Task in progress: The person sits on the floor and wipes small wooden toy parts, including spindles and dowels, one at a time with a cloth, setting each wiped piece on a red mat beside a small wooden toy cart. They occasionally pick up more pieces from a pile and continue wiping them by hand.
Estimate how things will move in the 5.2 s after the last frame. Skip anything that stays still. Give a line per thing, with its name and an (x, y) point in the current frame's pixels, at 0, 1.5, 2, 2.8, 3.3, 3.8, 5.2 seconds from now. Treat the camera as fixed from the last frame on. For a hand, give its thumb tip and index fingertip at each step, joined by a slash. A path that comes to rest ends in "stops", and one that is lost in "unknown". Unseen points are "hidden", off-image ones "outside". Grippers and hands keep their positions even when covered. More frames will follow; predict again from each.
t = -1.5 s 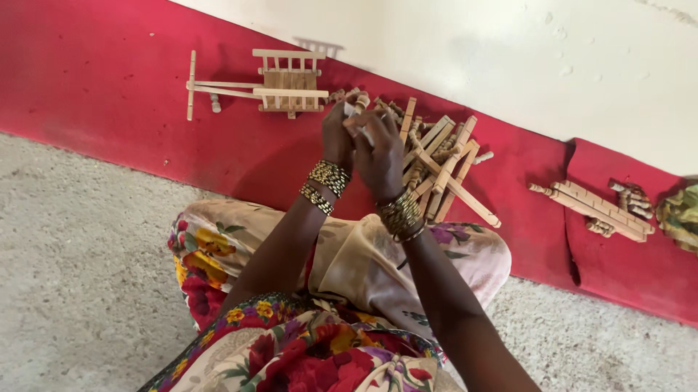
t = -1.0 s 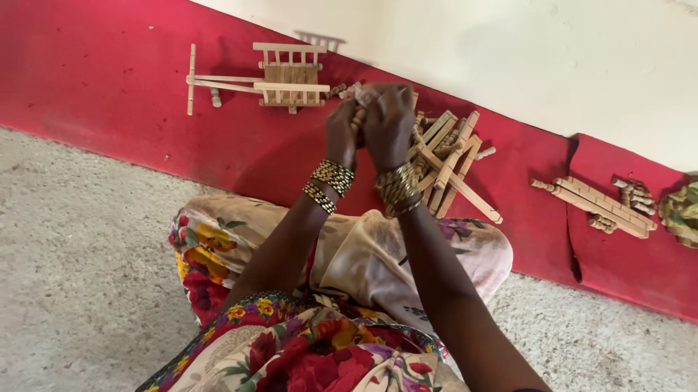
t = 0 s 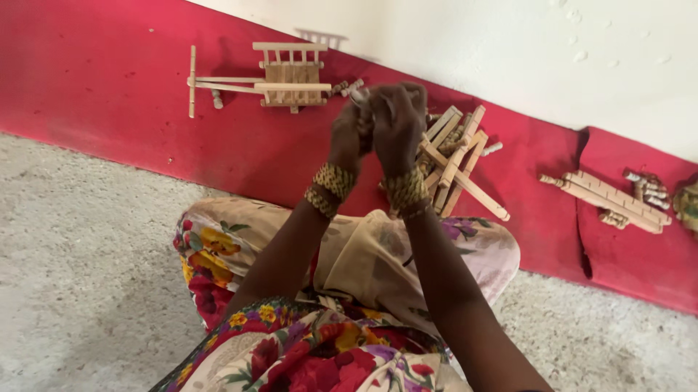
small white cloth: (359, 98) (396, 118) (348, 89) (344, 111) (357, 111) (371, 112) hidden
carved wooden spindle: (353, 87) (353, 87) hidden hidden (340, 133) (357, 125) (370, 104)
carved wooden spindle: (338, 88) (338, 88) (338, 88) (337, 105) hidden hidden hidden
left hand: (349, 96)/(364, 109) (399, 114)/(405, 124) (325, 106)/(340, 119) (335, 115)/(341, 124) (332, 127)/(340, 142) (354, 117)/(363, 125) (331, 93)/(379, 95)
right hand: (375, 98)/(374, 97) (402, 118)/(402, 117) (351, 90)/(340, 78) (339, 103)/(338, 90) (332, 149)/(326, 133) (390, 99)/(383, 100) (378, 110)/(375, 112)

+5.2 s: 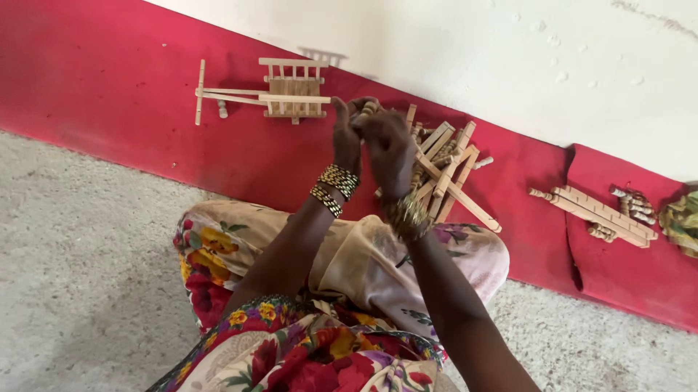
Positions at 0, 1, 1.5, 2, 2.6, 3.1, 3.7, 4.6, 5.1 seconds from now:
small white cloth: hidden (379, 99) (351, 121) (356, 124) (366, 108) (379, 99) (364, 117) (441, 139) (353, 138)
carved wooden spindle: (366, 111) (364, 110) (372, 106) (369, 113) (373, 99) (366, 123) (360, 140) (424, 154) hidden
left hand: (331, 101)/(375, 104) (348, 98)/(371, 92) (357, 91)/(385, 91) (357, 103)/(367, 115) (353, 100)/(374, 107) (358, 107)/(369, 111) (352, 112)/(362, 121) (441, 162)/(442, 149) (351, 129)/(356, 135)
right hand: (374, 116)/(371, 117) (385, 107)/(388, 100) (365, 133)/(367, 130) (364, 136)/(363, 131) (374, 121)/(372, 115) (384, 114)/(383, 105) (371, 119)/(369, 111) (439, 136)/(444, 129) (350, 127)/(354, 133)

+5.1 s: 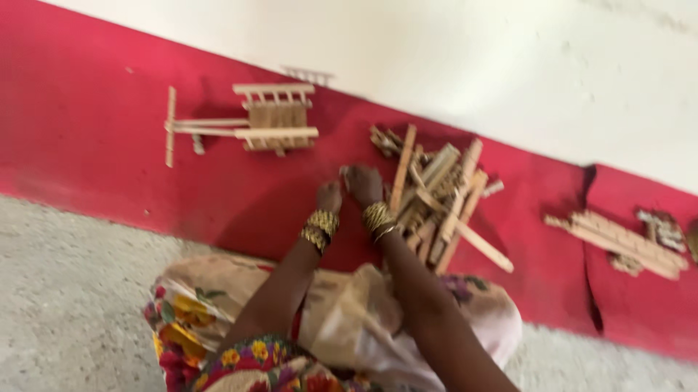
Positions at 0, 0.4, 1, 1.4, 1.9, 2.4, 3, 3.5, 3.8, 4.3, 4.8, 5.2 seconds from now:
small white cloth: (345, 172) (355, 172) (379, 172) (349, 180) (350, 178) (351, 175) (364, 168) (373, 163) (368, 169) (374, 167) (380, 166) (394, 172)
carved wooden spindle: (342, 181) (335, 178) (351, 183) (351, 186) (352, 189) (352, 192) (364, 155) (369, 172) (372, 158) (384, 161) (376, 165) (369, 168)
left hand: (342, 164)/(347, 169) (331, 166)/(340, 165) (331, 150)/(361, 162) (328, 155)/(361, 163) (331, 166)/(372, 171) (328, 156)/(360, 162) (331, 150)/(365, 147) (343, 140)/(376, 143) (346, 141)/(375, 148) (372, 154)/(383, 152) (367, 160)/(381, 153) (353, 148)/(370, 151)
right hand: (340, 161)/(346, 166) (334, 182)/(335, 178) (388, 162)/(370, 162) (361, 187)/(364, 181) (366, 200)/(365, 194) (356, 172)/(355, 170) (363, 176)/(360, 176) (380, 163)/(378, 160) (377, 173)/(372, 169) (389, 166)/(385, 155) (380, 167)/(381, 142) (388, 178)/(388, 167)

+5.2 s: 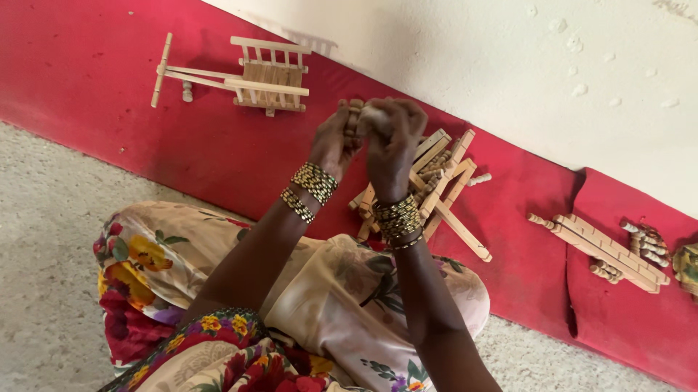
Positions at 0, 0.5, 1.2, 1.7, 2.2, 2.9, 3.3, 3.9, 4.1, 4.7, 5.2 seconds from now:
small white cloth: (374, 117) (343, 126) (365, 122) (360, 129) (369, 129) (347, 133) (347, 133) (363, 131) (350, 133) (380, 121) (360, 126)
carved wooden spindle: (352, 120) (347, 107) (353, 138) (358, 111) (369, 108) (342, 109) (341, 108) (354, 120) (347, 110) (362, 131) (347, 130)
left hand: (340, 103)/(357, 109) (335, 95)/(353, 95) (346, 108)/(359, 110) (349, 106)/(360, 109) (346, 102)/(371, 99) (329, 101)/(346, 102) (328, 98)/(344, 99) (325, 103)/(359, 110) (307, 96)/(348, 108) (345, 106)/(376, 106) (317, 105)/(360, 104)
right hand: (368, 124)/(368, 108) (351, 129)/(348, 116) (369, 126)/(366, 114) (357, 132)/(364, 119) (364, 127)/(368, 112) (351, 140)/(346, 123) (355, 138)/(351, 120) (363, 132)/(357, 119) (354, 133)/(349, 120) (373, 121)/(382, 109) (361, 126)/(367, 113)

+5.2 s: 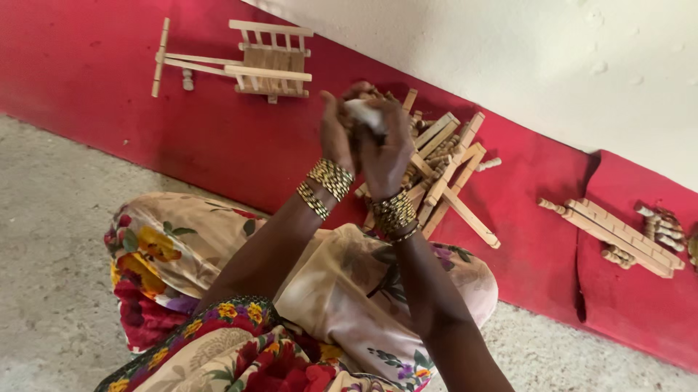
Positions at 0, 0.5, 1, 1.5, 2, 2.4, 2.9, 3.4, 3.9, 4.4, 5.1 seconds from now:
small white cloth: (364, 113) (352, 119) (356, 115) (366, 113) (377, 109) (371, 108) (379, 115) (401, 108) (369, 118) (342, 121) (346, 127)
carved wooden spindle: (351, 118) (351, 96) (357, 96) (349, 126) (355, 130) (347, 129) (362, 144) hidden hidden hidden hidden
carved wooden spindle: hidden hidden hidden hidden hidden hidden hidden hidden (377, 102) (360, 117) (331, 143)
left hand: (319, 92)/(364, 89) (311, 100)/(353, 94) (305, 81)/(358, 90) (310, 86)/(365, 106) (316, 86)/(367, 109) (310, 90)/(361, 100) (330, 99)/(370, 115) (310, 104)/(343, 116) (299, 107)/(325, 119) (322, 103)/(341, 102) (313, 108)/(336, 122)
right hand: (365, 113)/(371, 99) (357, 119)/(362, 113) (353, 122)/(360, 103) (370, 120)/(372, 100) (369, 118)/(375, 101) (364, 116)/(368, 101) (377, 124)/(380, 112) (400, 113)/(407, 103) (369, 115)/(373, 109) (342, 117)/(337, 109) (347, 122)/(347, 103)

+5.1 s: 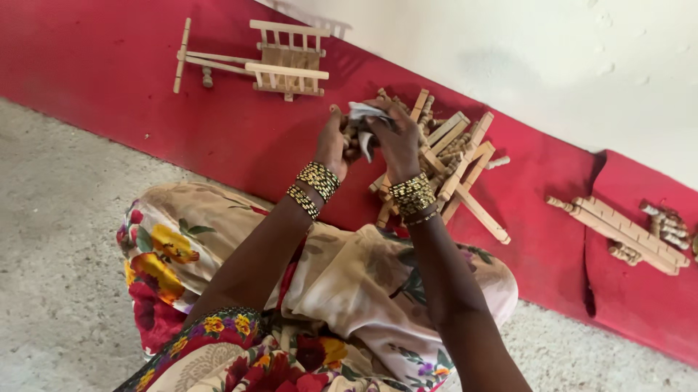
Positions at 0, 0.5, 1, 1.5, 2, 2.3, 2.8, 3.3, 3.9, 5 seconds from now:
small white cloth: (366, 121) (357, 110) (362, 104) (366, 102) (369, 103) (360, 96) (367, 94) (370, 98) (364, 99) (376, 92)
carved wooden spindle: (349, 138) (354, 127) (355, 121) (357, 120) (360, 121) (357, 119) (361, 121) (363, 124) (356, 123) (356, 110)
left hand: (332, 104)/(354, 118) (319, 88)/(358, 98) (314, 84)/(358, 88) (316, 83)/(362, 88) (324, 82)/(364, 98) (322, 78)/(366, 91) (325, 72)/(369, 89) (340, 74)/(364, 83) (340, 89)/(366, 90) (337, 86)/(370, 84)
right hand: (368, 116)/(369, 98) (364, 120)/(358, 98) (369, 118)/(369, 100) (372, 121)/(366, 100) (376, 112)/(381, 98) (373, 107)/(375, 96) (375, 105)/(376, 96) (374, 107)/(375, 97) (369, 114)/(372, 101) (385, 103)/(391, 88)

